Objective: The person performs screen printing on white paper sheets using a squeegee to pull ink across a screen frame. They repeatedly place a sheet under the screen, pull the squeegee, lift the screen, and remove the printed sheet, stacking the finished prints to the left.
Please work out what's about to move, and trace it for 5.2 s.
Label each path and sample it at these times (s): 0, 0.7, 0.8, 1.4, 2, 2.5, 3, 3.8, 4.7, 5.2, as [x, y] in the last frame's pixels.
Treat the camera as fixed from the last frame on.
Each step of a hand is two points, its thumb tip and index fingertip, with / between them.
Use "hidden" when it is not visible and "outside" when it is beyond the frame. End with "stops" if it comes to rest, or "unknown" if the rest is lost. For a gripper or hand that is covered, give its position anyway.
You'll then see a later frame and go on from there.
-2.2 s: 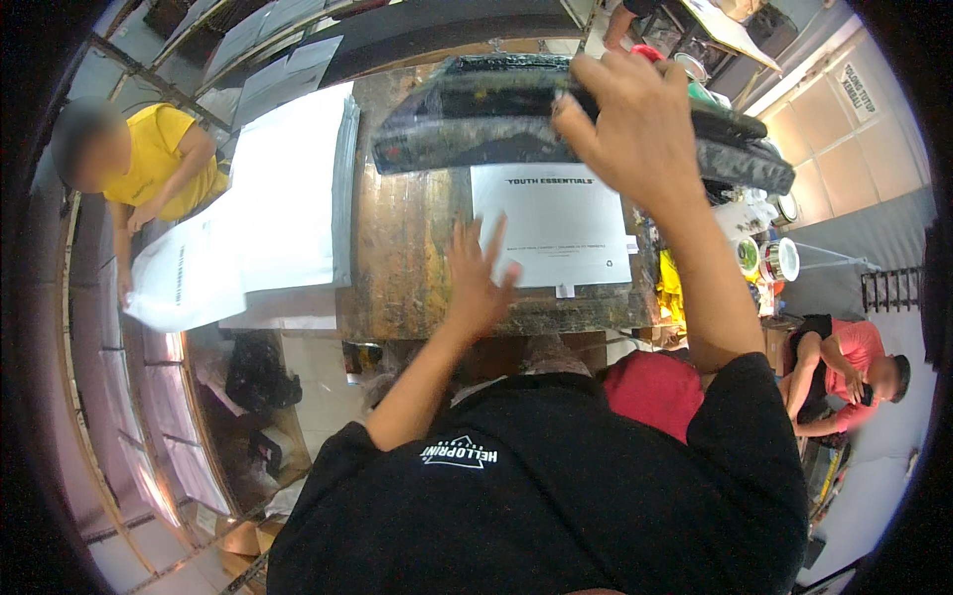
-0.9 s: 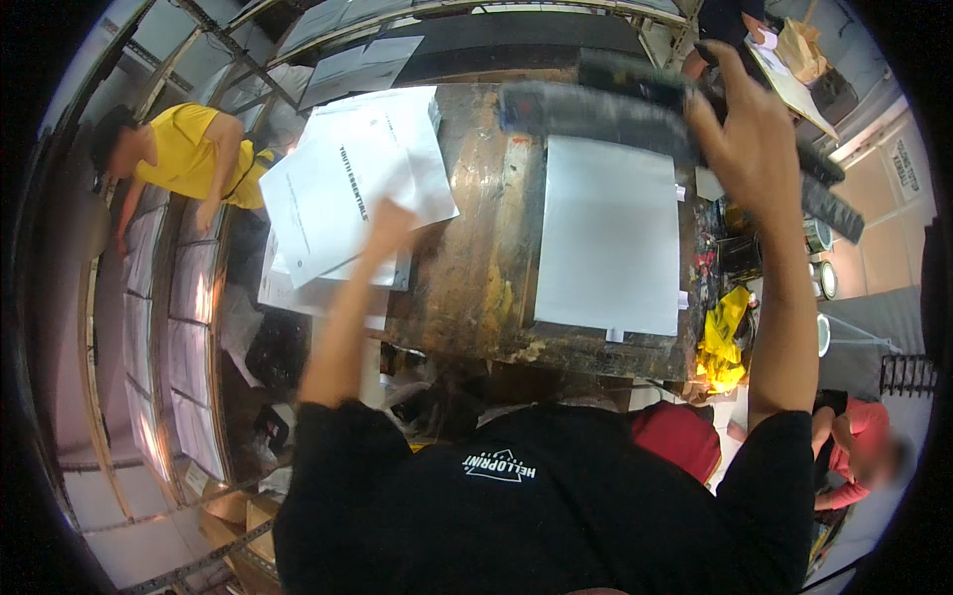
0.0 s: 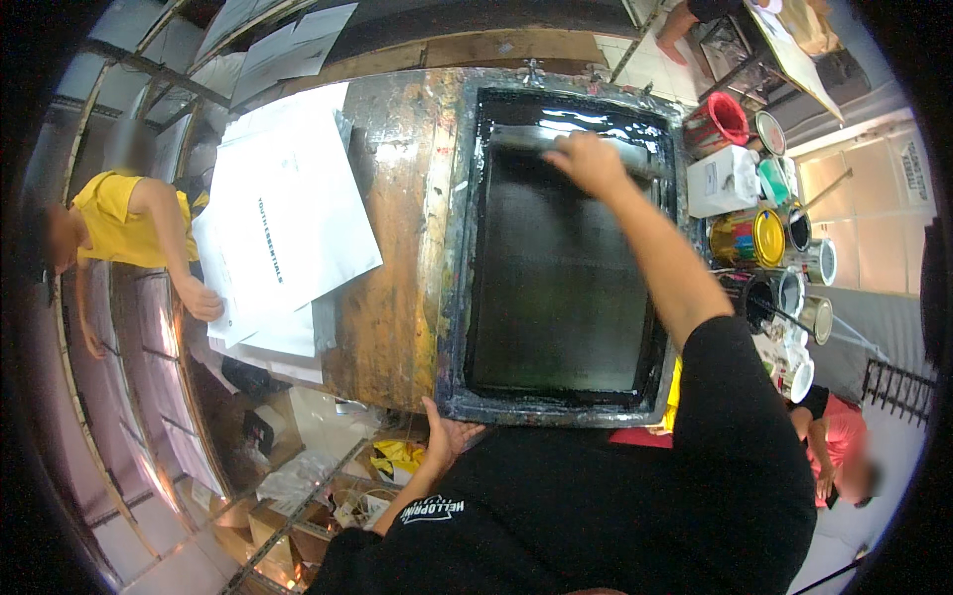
black screen printing frame: [563, 256] [560, 360] [563, 370] [511, 328] [533, 175] [569, 304] [563, 253] [576, 286] [545, 102] [591, 124]
long dark squeegee: [578, 155] [591, 414] [606, 418] hidden hidden [583, 404] [569, 258] [587, 375] hidden hidden
white sheet: [510, 507] [510, 507] [510, 507] [565, 269] [319, 247] [277, 255] [277, 255] [277, 255] hidden hidden
white sheet: hidden hidden hidden hidden [541, 442] hidden hidden hidden [566, 265] [501, 277]
left hand: [421, 393]/[462, 394] [356, 445]/[451, 424] [337, 463]/[450, 425] [549, 400]/[518, 347] [204, 299]/[196, 268] [393, 421]/[463, 393] [427, 384]/[468, 385] [405, 414]/[468, 400] [537, 411]/[497, 350] [376, 340]/[361, 296]
right hand: [548, 160]/[561, 146] [558, 416]/[585, 393] [564, 422]/[594, 398] [903, 411]/[852, 249] [851, 94]/[808, 135] [544, 414]/[562, 387] [544, 269]/[548, 240] [545, 375]/[567, 354] unknown

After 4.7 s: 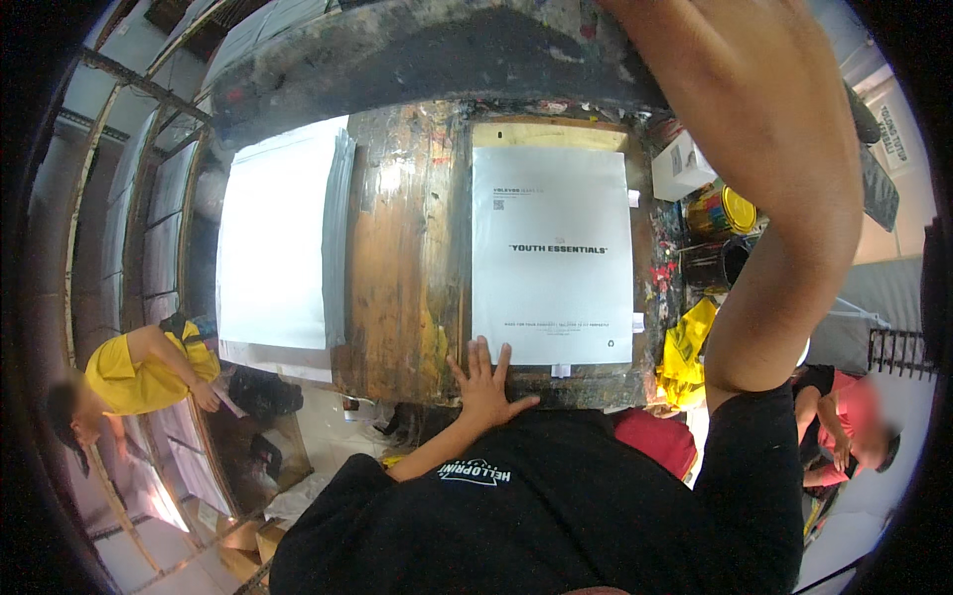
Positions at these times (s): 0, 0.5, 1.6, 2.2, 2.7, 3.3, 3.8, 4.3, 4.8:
black screen printing frame: [476, 52] [504, 66] [551, 245] [549, 261] [591, 335] [519, 145] [518, 109] [564, 262] [554, 252]
long dark squeegee: [861, 116] [868, 146] [558, 245] [557, 220] [665, 321] [758, 271] [867, 192] [643, 250] [560, 360]
white sheet: [552, 253] [494, 265] [275, 257] [275, 257] [275, 257] hidden hidden hidden hidden
white sheet: hidden [587, 303] [587, 303] [587, 303] [587, 303] [553, 255] [490, 276] [307, 254] [307, 254]
left hand: [539, 397]/[497, 341] [384, 330]/[369, 290] [426, 379]/[464, 382] [414, 402]/[455, 396] [409, 415]/[485, 335] [542, 397]/[500, 342] [364, 336]/[357, 298] [389, 379]/[399, 279] [426, 371]/[462, 378]
right hand: outside/[665, 26] outside/[676, 24] [534, 259]/[537, 232] [529, 223]/[542, 205] [593, 317]/[634, 287] [706, 82]/[720, 102] [666, 42]/[702, 74] [608, 254]/[642, 190] [540, 377]/[540, 351]

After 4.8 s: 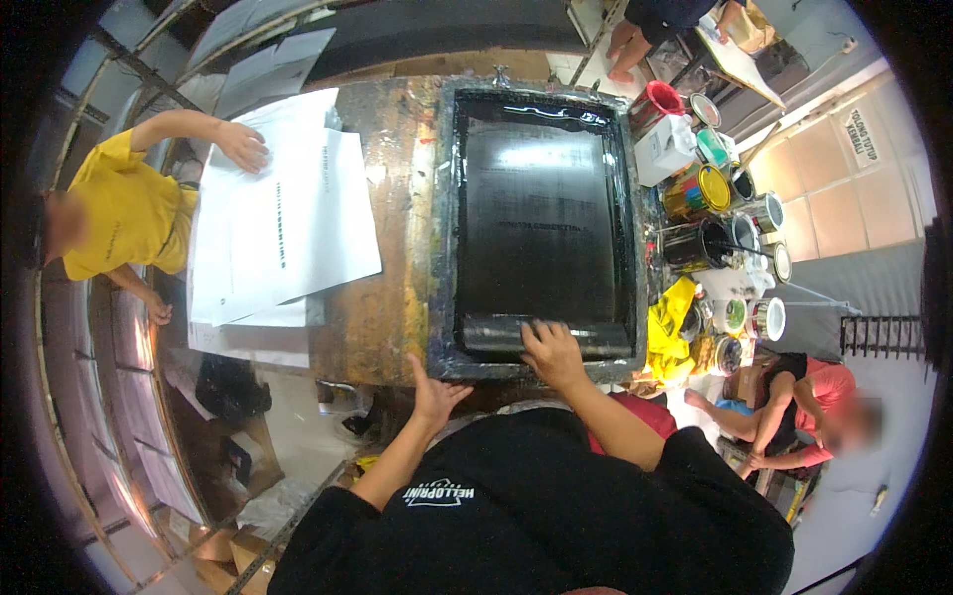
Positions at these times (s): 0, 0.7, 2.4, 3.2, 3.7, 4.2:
long dark squeegee: [545, 338] [544, 164] hidden [553, 353] [537, 140] [551, 231]
white sheet: hidden hidden [331, 257] [261, 215] stops
left hand: [407, 352]/[442, 363] [406, 377]/[440, 371] [224, 298]/[208, 261] [419, 350]/[473, 352] [418, 369]/[461, 371] [429, 374]/[460, 367]
right hand: [525, 356]/[525, 328] [516, 166]/[527, 153] unknown

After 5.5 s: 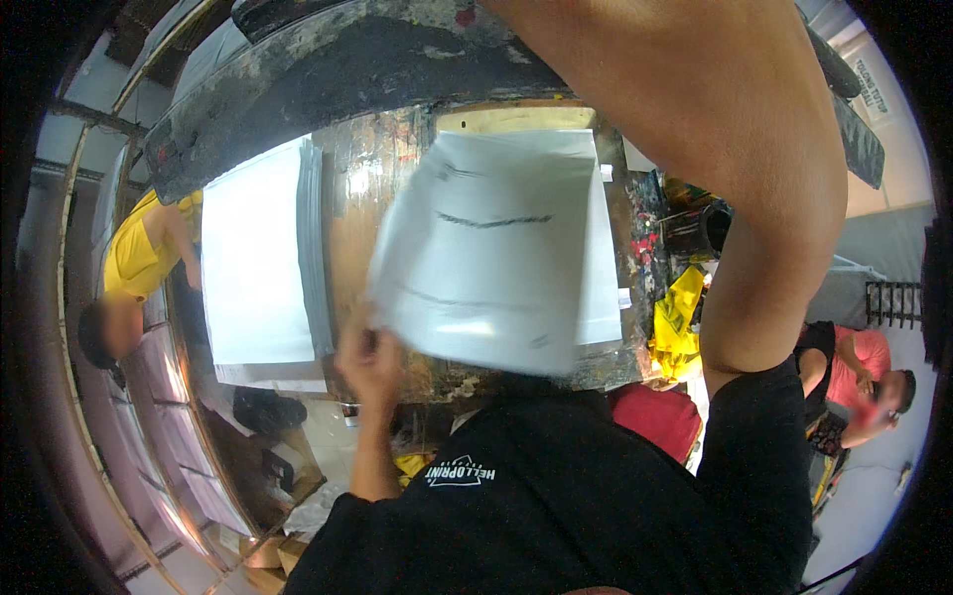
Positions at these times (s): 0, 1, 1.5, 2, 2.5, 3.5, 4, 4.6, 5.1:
black screen printing frame: [432, 57] [492, 150] [479, 146] [486, 192] [495, 203] [516, 173] [511, 171] [498, 172] [495, 194]
long dark squeegee: [834, 67] [625, 112] [634, 103] [599, 139] [599, 125] [631, 94] [611, 90] [609, 95] [605, 111]
white sheet: [484, 245] [265, 199] [265, 199] [265, 199] hidden hidden hidden hidden hidden
bunch of white sheets: hidden [256, 302] [256, 285] [261, 257] [255, 254] [434, 247] [463, 245] stops
left hand: [383, 330]/[367, 298] [325, 330]/[306, 322] [317, 333]/[300, 319] [306, 310]/[294, 296] [302, 254]/[304, 258] [500, 241]/[494, 238] [558, 245]/[539, 240] [420, 251]/[381, 248] [412, 244]/[374, 239]
right hand: outside/[598, 21] [556, 104]/[598, 58] [558, 111]/[582, 51] [534, 139]/[568, 69] [497, 137]/[556, 60] [489, 92]/[585, 79] [451, 82]/[587, 84] [472, 96]/[581, 86] [473, 109]/[572, 103]

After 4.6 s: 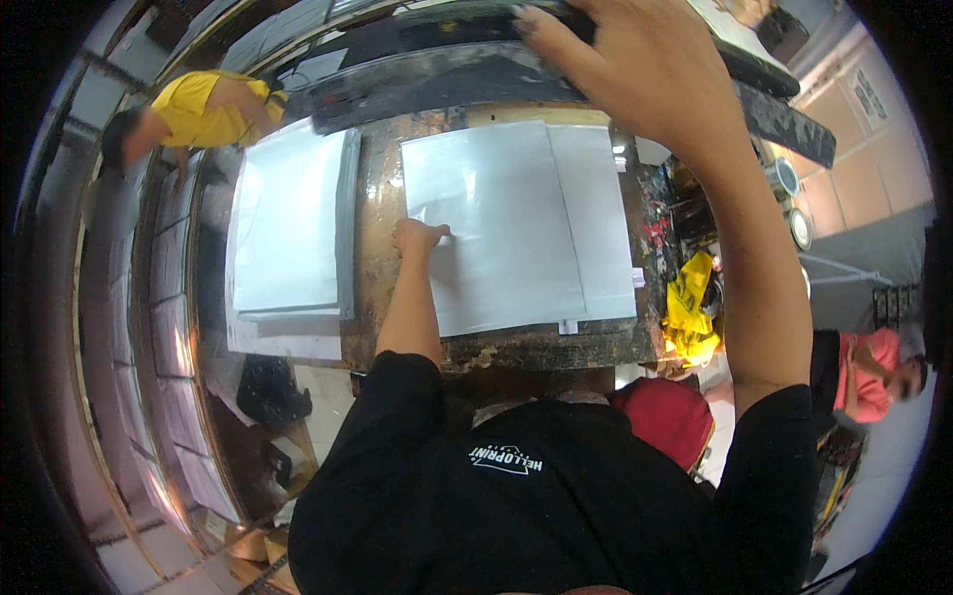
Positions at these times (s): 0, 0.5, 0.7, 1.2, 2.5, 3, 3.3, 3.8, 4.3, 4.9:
black screen printing frame: [543, 77] [542, 88] [538, 86] [538, 89] [534, 92] [510, 85] [517, 81] [510, 104] [467, 120] [546, 130]
long dark squeegee: [610, 30] [609, 40] [612, 43] [610, 45] [481, 28] [461, 24] [481, 22] hidden hidden [627, 94]
bunch of white sheets: [491, 228] [493, 225] [491, 226] [492, 228] [546, 231] [545, 232] [549, 233] [551, 227] [553, 227] [565, 230]
left hand: [448, 232]/[410, 230] [442, 224]/[405, 220] [429, 218]/[407, 222] [433, 219]/[424, 206] [490, 213]/[485, 200] [488, 211]/[482, 197] [492, 210]/[485, 196] [493, 210]/[469, 202] [510, 330]/[490, 261] [511, 316]/[467, 233]
right hand: [532, 20]/[595, 33] [535, 22]/[590, 44] [524, 26]/[591, 47] [538, 26]/[598, 43] [545, 23]/[608, 66] [530, 22]/[605, 65] [531, 22]/[589, 51] [546, 27]/[616, 68] [533, 28]/[599, 51] [524, 94]/[566, 64]

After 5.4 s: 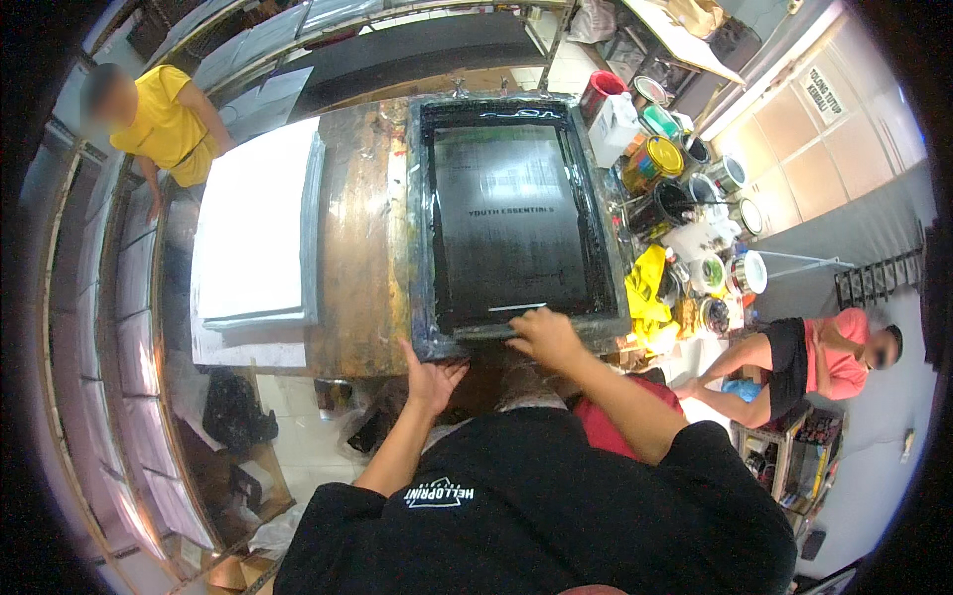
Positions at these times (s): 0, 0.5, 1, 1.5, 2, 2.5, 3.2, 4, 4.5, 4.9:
black screen printing frame: [511, 220] [503, 218] [504, 218] [521, 171] [467, 57] [479, 17] [515, 216] [502, 216] [515, 211] [506, 155]
long dark squeegee: [536, 327] [500, 156] [510, 197] [577, 144] [584, 18] outside [549, 309] [498, 123] [550, 289] [564, 115]
white sheet: hidden hidden hidden [515, 258] [501, 219] [408, 243] [166, 190] [166, 190] [166, 190] hidden
left hand: [397, 338]/[447, 337] [396, 355]/[432, 360] [392, 365]/[430, 361] [376, 291]/[429, 232] [516, 344]/[469, 307] [301, 312]/[286, 274] [384, 334]/[442, 322] [391, 361]/[433, 368] [373, 344]/[435, 337] [501, 322]/[463, 275]
right hand: [510, 345]/[515, 323] [475, 167]/[482, 155] [482, 208]/[491, 192] [526, 157]/[549, 140] [511, 1]/[561, 20] outside/[561, 2] [513, 320]/[523, 300] [470, 133]/[481, 126] [510, 294]/[528, 269] [514, 115]/[537, 89]

